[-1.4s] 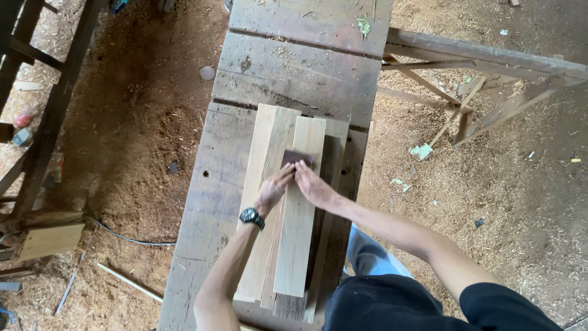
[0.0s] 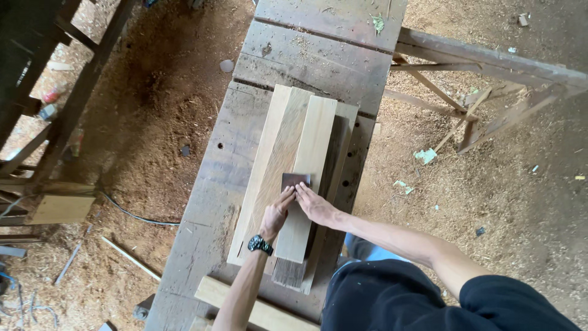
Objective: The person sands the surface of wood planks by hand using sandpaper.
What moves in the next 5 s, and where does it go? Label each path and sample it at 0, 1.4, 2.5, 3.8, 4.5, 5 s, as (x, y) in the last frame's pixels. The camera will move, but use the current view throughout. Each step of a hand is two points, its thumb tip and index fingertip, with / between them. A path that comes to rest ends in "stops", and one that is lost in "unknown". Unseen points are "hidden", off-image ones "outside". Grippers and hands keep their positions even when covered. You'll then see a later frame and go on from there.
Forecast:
dark brown sandpaper piece: (296, 183) (300, 191) (307, 171) (321, 116) (309, 182) (310, 197)
pale smooth wood plank: (306, 179) (306, 179) (316, 142) (317, 156) (312, 170) (317, 156)
left hand: (283, 207)/(294, 193) (287, 214)/(298, 202) (314, 201)/(284, 182) (323, 230)/(290, 212) (322, 225)/(287, 209) (324, 222)/(286, 205)
right hand: (305, 205)/(299, 192) (309, 214)/(302, 201) (315, 189)/(309, 184) (328, 130)/(321, 126) (308, 198)/(306, 194) (300, 210)/(304, 207)

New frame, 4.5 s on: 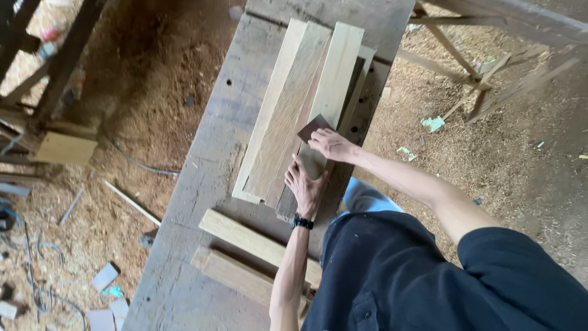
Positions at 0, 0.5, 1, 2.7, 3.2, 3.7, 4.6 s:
dark brown sandpaper piece: (316, 131) (316, 146) (347, 56) hidden hidden hidden (340, 109)
pale smooth wood plank: (329, 103) (330, 99) (334, 100) (339, 103) (328, 140) (335, 125) (350, 92)
left hand: (327, 173)/(293, 154) (329, 171)/(292, 151) (328, 174)/(294, 151) (337, 160)/(300, 138) (340, 158)/(307, 144) (340, 160)/(307, 145) (348, 169)/(308, 150)
right hand: (314, 147)/(312, 143) (305, 158)/(309, 156) (329, 62)/(334, 62) unknown

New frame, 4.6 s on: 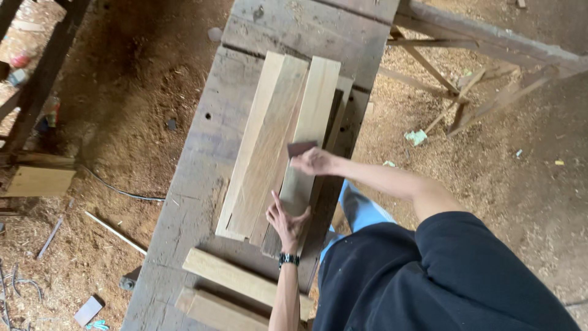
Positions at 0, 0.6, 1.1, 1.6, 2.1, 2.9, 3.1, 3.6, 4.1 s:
dark brown sandpaper piece: (302, 150) (319, 123) (311, 145) (334, 87) (303, 151) (309, 124) (310, 124) (306, 141) (320, 148)
pale smooth wood plank: (309, 136) (317, 139) (320, 141) (319, 141) (317, 140) (313, 151) stops
left hand: (310, 208)/(270, 192) (315, 213)/(282, 193) (317, 214)/(283, 192) (316, 210)/(284, 190) (316, 211)/(283, 192) (279, 262)/(278, 263) (276, 271)/(275, 274) (281, 275)/(282, 277) (305, 190)/(298, 178)
right hand: (298, 160)/(301, 158) (317, 137)/(320, 136) (306, 144)/(310, 152) (317, 98)/(320, 98) (293, 166)/(298, 168) (298, 137)/(308, 149) (295, 130)/(299, 138) (285, 156)/(286, 157) (309, 161)/(311, 164)

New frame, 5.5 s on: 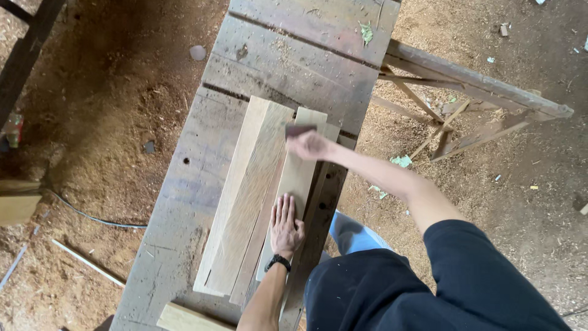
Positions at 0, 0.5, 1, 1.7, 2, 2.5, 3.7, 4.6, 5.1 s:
dark brown sandpaper piece: (300, 132) (294, 171) (297, 174) (295, 174) (309, 121) (307, 153) (320, 110) (306, 148) (330, 111)
pale smooth wood plank: (291, 195) (294, 194) (293, 192) (293, 192) (295, 192) (295, 200) (299, 185) (295, 192) (299, 190)
right hand: (297, 138)/(301, 137) (280, 185)/(288, 186) (288, 182)/(293, 187) (296, 186)/(299, 185) (298, 130)/(305, 129) (299, 160)/(299, 162) (304, 128)/(315, 127) (290, 152)/(298, 163) (310, 123)/(313, 127)

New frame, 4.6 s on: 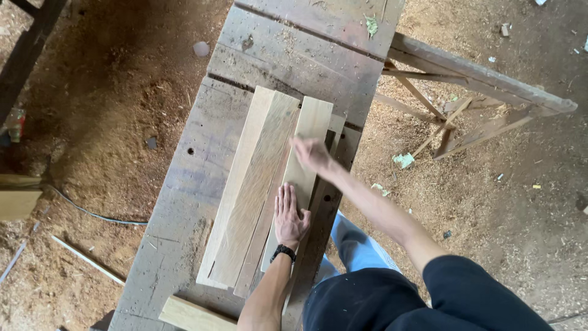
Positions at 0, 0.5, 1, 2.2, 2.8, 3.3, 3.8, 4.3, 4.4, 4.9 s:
dark brown sandpaper piece: (308, 143) (331, 107) (320, 117) (315, 150) (318, 151) (317, 180) (328, 110) (328, 124) (326, 131) (323, 106)
right hand: (292, 147)/(299, 157) (312, 119)/(314, 123) (307, 125)/(310, 128) (306, 158)/(311, 166) (307, 158)/(313, 162) (308, 185)/(310, 190) (314, 119)/(313, 123) (309, 132)/(309, 135) (307, 139)/(309, 142) (306, 123)/(311, 130)

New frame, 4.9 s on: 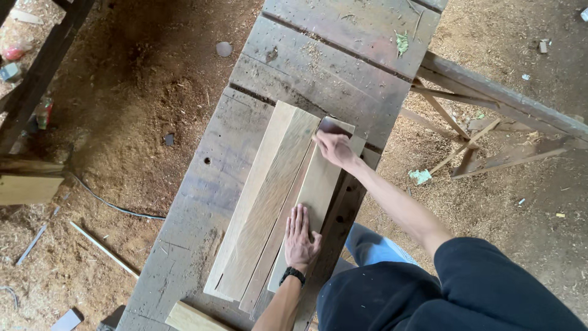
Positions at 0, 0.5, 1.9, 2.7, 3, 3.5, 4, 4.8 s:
dark brown sandpaper piece: (334, 129) (323, 143) (352, 139) (356, 158) (364, 135) (340, 167) (344, 180) (362, 118)
right hand: (315, 145)/(320, 152) (312, 155)/(318, 159) (336, 141)/(337, 145) (347, 159)/(345, 161) (357, 141)/(355, 144) (330, 173)/(326, 179) (334, 177)/(332, 179) (354, 114)/(354, 119)

